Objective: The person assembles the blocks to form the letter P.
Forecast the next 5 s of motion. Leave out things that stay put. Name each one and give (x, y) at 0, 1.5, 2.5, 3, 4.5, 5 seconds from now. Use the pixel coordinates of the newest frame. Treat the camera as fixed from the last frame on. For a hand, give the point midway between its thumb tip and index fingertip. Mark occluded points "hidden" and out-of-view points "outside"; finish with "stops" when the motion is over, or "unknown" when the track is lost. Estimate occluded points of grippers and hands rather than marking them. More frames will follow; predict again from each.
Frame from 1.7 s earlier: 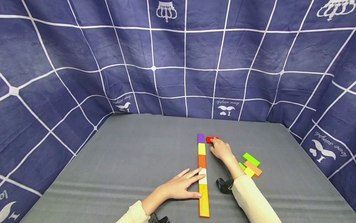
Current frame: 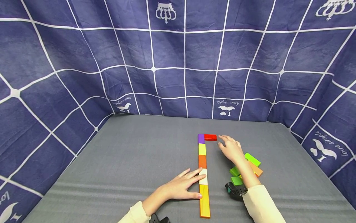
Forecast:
long green block: (253, 160) (240, 155) (224, 140) stops
right hand: (218, 141) (238, 158) (221, 145) (220, 144) (230, 149) (242, 165)

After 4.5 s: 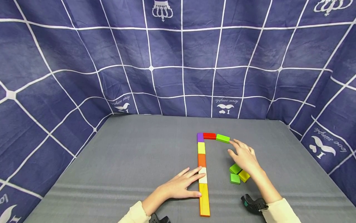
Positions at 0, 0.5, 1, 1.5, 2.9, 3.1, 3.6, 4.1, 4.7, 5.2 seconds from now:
long green block: (236, 168) (236, 168) (235, 163) (234, 152) (235, 146) stops
light orange block: (254, 166) (254, 166) (254, 166) (254, 166) (254, 166) (254, 166) (254, 166) (254, 166) (249, 164) (241, 164)
yellow block: (245, 175) (245, 175) (245, 175) (245, 175) (245, 175) (245, 175) (245, 175) (245, 175) (245, 175) (233, 175)
small green square block: (235, 179) (235, 179) (235, 179) (235, 179) (235, 179) (235, 179) (235, 179) (235, 179) (235, 179) (226, 183)
right hand: (229, 147) (241, 163) (234, 166) (233, 156) (237, 150) (237, 150) (243, 146) (252, 163) (251, 172) (241, 170)

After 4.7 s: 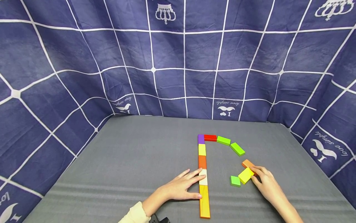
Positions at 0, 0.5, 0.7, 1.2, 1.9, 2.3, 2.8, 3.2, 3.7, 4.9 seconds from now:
light orange block: (250, 166) (242, 166) (240, 166) (239, 166) (239, 165) (238, 163) stops
yellow block: (246, 175) (234, 177) (232, 178) (233, 178) (233, 178) (233, 178) (233, 178) (233, 178) (228, 175) (227, 169)
small green square block: (235, 181) (226, 186) (225, 186) (225, 186) (225, 186) (225, 186) (225, 186) (225, 186) (225, 186) (221, 185)
right hand: (252, 175) (242, 172) (239, 169) (238, 155) (239, 164) (238, 163) (238, 162) (238, 174) (229, 180) (218, 188)

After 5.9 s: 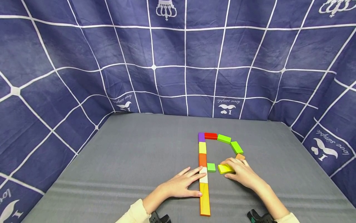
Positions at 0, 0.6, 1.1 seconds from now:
right hand: (221, 172) (231, 164) unknown

